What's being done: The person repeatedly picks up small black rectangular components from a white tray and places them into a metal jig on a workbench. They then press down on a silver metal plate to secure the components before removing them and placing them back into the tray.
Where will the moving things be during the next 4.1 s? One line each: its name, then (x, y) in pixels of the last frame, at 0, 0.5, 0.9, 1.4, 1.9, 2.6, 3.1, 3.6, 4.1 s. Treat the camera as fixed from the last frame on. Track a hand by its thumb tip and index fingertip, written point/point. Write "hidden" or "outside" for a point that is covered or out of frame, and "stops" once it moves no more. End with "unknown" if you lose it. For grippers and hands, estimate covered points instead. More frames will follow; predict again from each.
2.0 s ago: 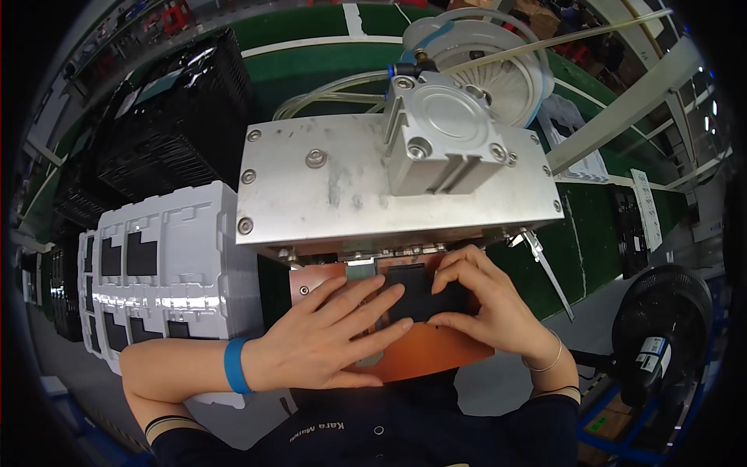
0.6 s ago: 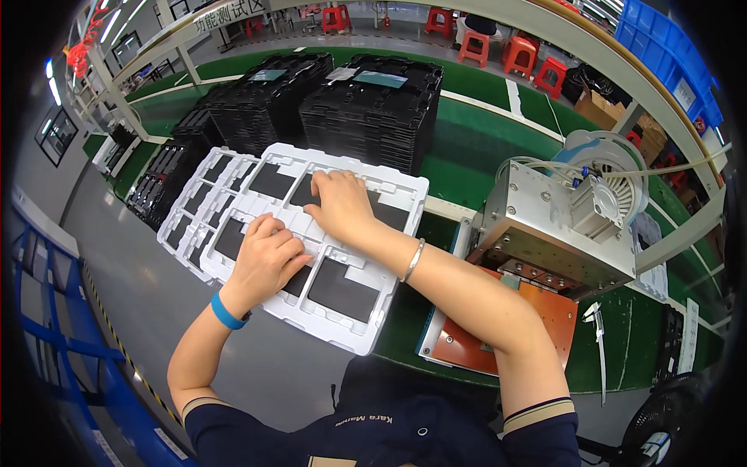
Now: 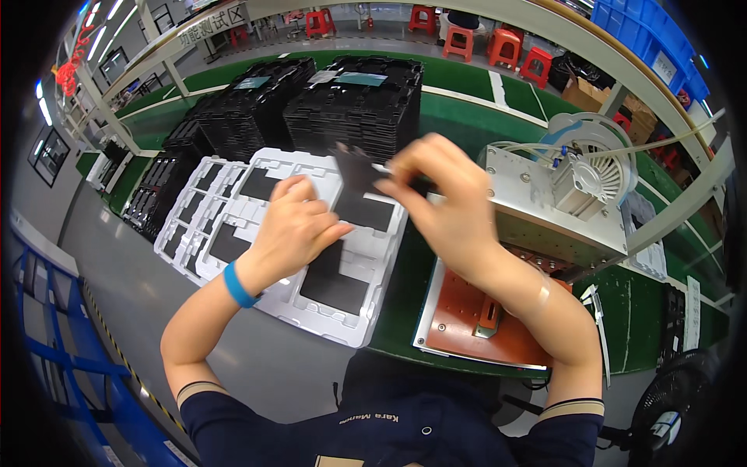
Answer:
black notched flat component: (364, 173) (517, 316) (514, 319) (512, 317) (514, 318) (512, 319) (515, 299) (514, 306) (513, 313)
black notched flat component: (310, 266) (336, 252) (359, 239) stops
left hand: (344, 232)/(322, 234) (443, 290)/(439, 273) (463, 380)/(497, 332) (464, 381)/(494, 333) (463, 380)/(493, 334) (460, 386)/(495, 332) (471, 371)/(498, 320) stops
right hand: (386, 190)/(404, 180) (524, 321)/(527, 309) (514, 314)/(512, 297) (515, 311)/(513, 290) (520, 328)/(528, 305) (513, 350)/(523, 320) (518, 330)/(525, 307) (517, 333)/(526, 312) (516, 334)/(527, 317)

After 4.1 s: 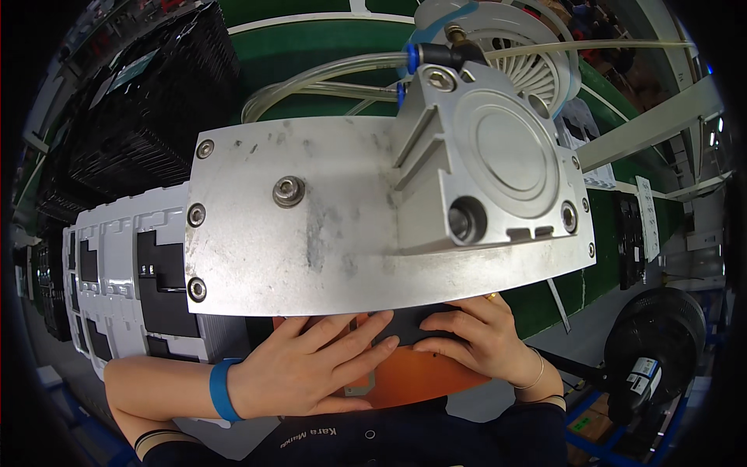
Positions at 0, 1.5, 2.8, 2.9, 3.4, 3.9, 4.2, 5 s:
black notched flat component: (407, 325) (117, 249) (116, 261) stops
black notched flat component: (168, 311) (168, 311) (452, 345) (440, 348) (411, 334) (399, 339) (396, 334) (406, 321)
left hand: (369, 409)/(388, 346) (101, 246)/(102, 230) (425, 367)/(457, 326) (405, 374)/(439, 337) (150, 312)/(124, 273) (281, 399)/(271, 341) (360, 420)/(393, 365) (366, 418)/(391, 352)

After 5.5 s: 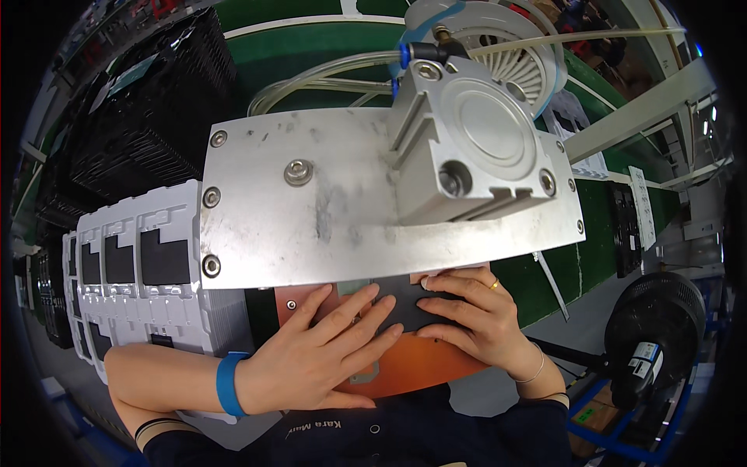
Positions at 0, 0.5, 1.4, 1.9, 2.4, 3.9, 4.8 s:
black notched flat component: (406, 304) (409, 310) (411, 324) (413, 311) (434, 327) (130, 346) (130, 346)
black notched flat component: (170, 378) (170, 378) (170, 378) (170, 378) (170, 378) (171, 371) (414, 356)
black notched flat component: (99, 341) (99, 341) (99, 341) (99, 341) (99, 341) (109, 339) (146, 305)
left hand: (375, 407)/(392, 331) (373, 411)/(393, 333) (367, 417)/(390, 341) (371, 412)/(393, 335) (377, 353)/(372, 321) (98, 307)/(96, 315) (380, 404)/(399, 358)
right hand: (423, 335)/(427, 305) (423, 336)/(430, 307) (423, 343)/(432, 308) (424, 338)/(434, 313) (442, 330)/(462, 304) (193, 357)/(186, 341) (420, 310)/(414, 298)

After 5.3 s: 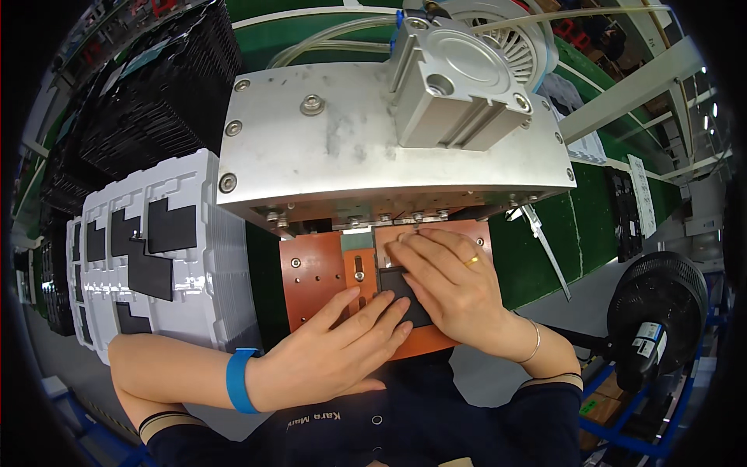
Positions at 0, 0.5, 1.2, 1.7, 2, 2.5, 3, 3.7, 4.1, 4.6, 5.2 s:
black notched flat component: (405, 298) (404, 295) (416, 296) (409, 256) (409, 260) (413, 277) (413, 272) (415, 274) (417, 277) (416, 275) (417, 268)
left hand: (379, 387)/(403, 326) (379, 383)/(403, 326) (380, 387)/(401, 326) (380, 370)/(398, 293) (382, 374)/(398, 300) stops
right hand: (419, 280)/(406, 254) (429, 273)/(414, 255) (430, 329)/(430, 290) (425, 295)/(427, 263) (426, 301)/(427, 268) (427, 308)/(432, 273) (428, 308)/(434, 273) (427, 306)/(437, 275) (426, 305)/(437, 276) (426, 306)/(438, 277) (426, 305)/(444, 280)

